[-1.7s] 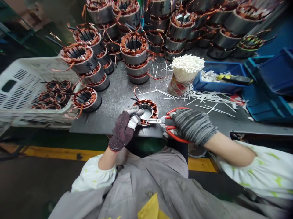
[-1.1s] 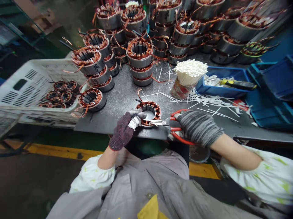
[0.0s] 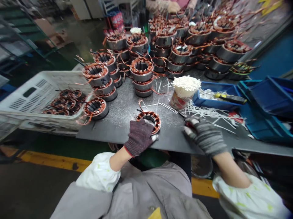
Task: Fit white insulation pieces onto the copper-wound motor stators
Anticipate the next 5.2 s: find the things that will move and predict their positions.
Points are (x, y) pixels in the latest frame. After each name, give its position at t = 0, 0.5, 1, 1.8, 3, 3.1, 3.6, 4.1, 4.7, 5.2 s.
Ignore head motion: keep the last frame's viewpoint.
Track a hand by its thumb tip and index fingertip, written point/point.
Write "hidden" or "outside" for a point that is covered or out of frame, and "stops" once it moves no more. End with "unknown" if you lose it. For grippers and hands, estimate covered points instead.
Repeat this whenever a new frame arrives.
copper-wound motor stator: (148, 124) (91, 105) (93, 102) stops
copper-wound motor stator: (142, 69) (142, 69) (142, 69) (145, 78) (157, 127) (156, 126) (157, 121) (156, 125) stops
red-handled scissors: (188, 122) (198, 126) stops
left hand: (158, 138)/(155, 130) (107, 113)/(101, 111) unknown
right hand: (185, 127)/(187, 123) (173, 137)/(172, 130) (171, 136)/(169, 131) (173, 135)/(168, 131) (180, 125)/(182, 115) (167, 134)/(163, 127) (162, 130)/(159, 127) (207, 83)/(205, 85) (186, 168)/(183, 167) (181, 163)/(178, 162)

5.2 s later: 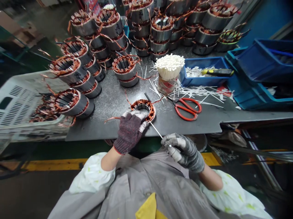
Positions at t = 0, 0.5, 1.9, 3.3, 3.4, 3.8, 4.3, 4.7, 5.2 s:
copper-wound motor stator: (142, 113) (142, 112) (148, 118) (142, 116) (141, 114) (141, 112) stops
thin white insulation strip: (157, 131) (153, 119) (154, 118) (145, 94) (143, 92) hidden hidden hidden hidden
thin white insulation strip: hidden hidden hidden hidden hidden (155, 127) (154, 127) (151, 121) (150, 119)
left hand: (145, 122)/(147, 113) (146, 119)/(151, 113) (151, 130)/(152, 126) (142, 128)/(148, 124) (142, 126)/(148, 119) (144, 122)/(146, 119) (145, 121)/(145, 119) (146, 120)/(148, 116) (148, 123)/(151, 116)
right hand: (168, 146)/(164, 146) (152, 120)/(154, 121) (157, 116)/(155, 121) (183, 56)/(182, 59) unknown

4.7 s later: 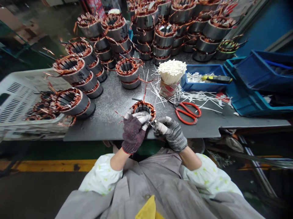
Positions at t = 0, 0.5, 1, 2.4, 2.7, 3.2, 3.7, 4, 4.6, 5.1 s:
copper-wound motor stator: (143, 114) (142, 113) (142, 115) (149, 119) (147, 118) (140, 118) (140, 114) stops
thin white insulation strip: (153, 123) (152, 122) (154, 125) (168, 108) (171, 107) (140, 94) (139, 90) (141, 89) stops
thin white insulation strip: hidden hidden hidden hidden hidden hidden hidden (161, 120) (155, 131) (148, 125)
left hand: (148, 122)/(151, 118) (149, 126)/(153, 119) (151, 122)/(153, 118) (138, 128)/(144, 124) (141, 128)/(148, 127) (143, 131)/(147, 127) (146, 125)/(150, 119) (144, 125)/(147, 119) stops

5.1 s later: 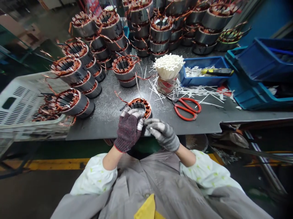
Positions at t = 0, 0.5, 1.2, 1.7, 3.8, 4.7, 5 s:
copper-wound motor stator: (139, 111) (137, 110) (136, 111) (136, 111) (145, 118) (141, 113) (141, 113)
red-handled scissors: (184, 108) (184, 108) (184, 108) (184, 108) hidden (174, 121) (164, 120)
thin white insulation strip: (146, 122) (152, 127) (142, 115) (142, 112) (151, 115) (141, 108) (141, 108)
left hand: (142, 121)/(144, 115) (141, 120)/(142, 114) (142, 119)/(134, 104) (142, 117)/(137, 105) (149, 126)/(148, 125) (139, 119)/(140, 117) (139, 119)/(139, 117)
right hand: (152, 131)/(149, 130) (146, 122)/(147, 124) (149, 134)/(142, 133) (149, 132)/(143, 131) (168, 101)/(161, 105) (169, 124)/(173, 112) (159, 126)/(164, 114)

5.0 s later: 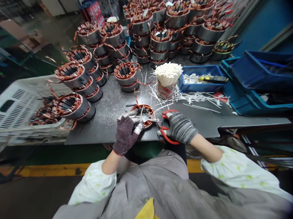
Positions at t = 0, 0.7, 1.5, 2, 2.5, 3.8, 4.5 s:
copper-wound motor stator: (143, 117) (140, 117) (138, 118) (140, 119) (61, 109) (60, 98) (60, 98)
copper-wound motor stator: (126, 74) (126, 74) (126, 74) (126, 74) (126, 74) (142, 120) (142, 119)
red-handled scissors: (165, 125) (166, 125) (168, 125) (204, 107) stops
left hand: (140, 124)/(141, 122) (136, 123)/(139, 119) (129, 124)/(132, 117) (150, 132)/(144, 123) (81, 115)/(74, 107) (138, 132)/(143, 124) (145, 150)/(150, 149)

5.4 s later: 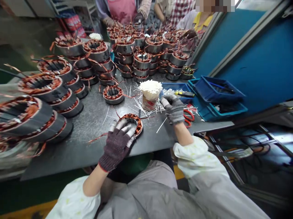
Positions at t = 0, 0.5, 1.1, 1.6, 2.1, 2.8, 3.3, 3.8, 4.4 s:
copper-wound motor stator: (130, 127) (129, 129) (129, 131) (130, 131) (129, 131) (129, 131) (129, 132) (129, 131) (135, 135)
thin white insulation strip: hidden hidden (142, 148) (137, 140) (138, 137) (138, 138) (144, 137) (137, 139) (151, 141)
left hand: (132, 137)/(136, 130) (130, 141)/(134, 132) (133, 142)/(135, 134) (131, 137)/(131, 130) (135, 141)/(138, 133) (135, 142)/(138, 133) (136, 141)/(138, 135) (131, 143)/(131, 138) (132, 148)/(134, 143)
right hand: (161, 98)/(161, 98) (168, 87)/(165, 89) (155, 161)/(149, 166) (145, 150)/(139, 150) (139, 139)/(140, 140) (139, 138)/(138, 138) (151, 133)/(147, 134) (143, 138)/(140, 144) (143, 142)/(139, 142)

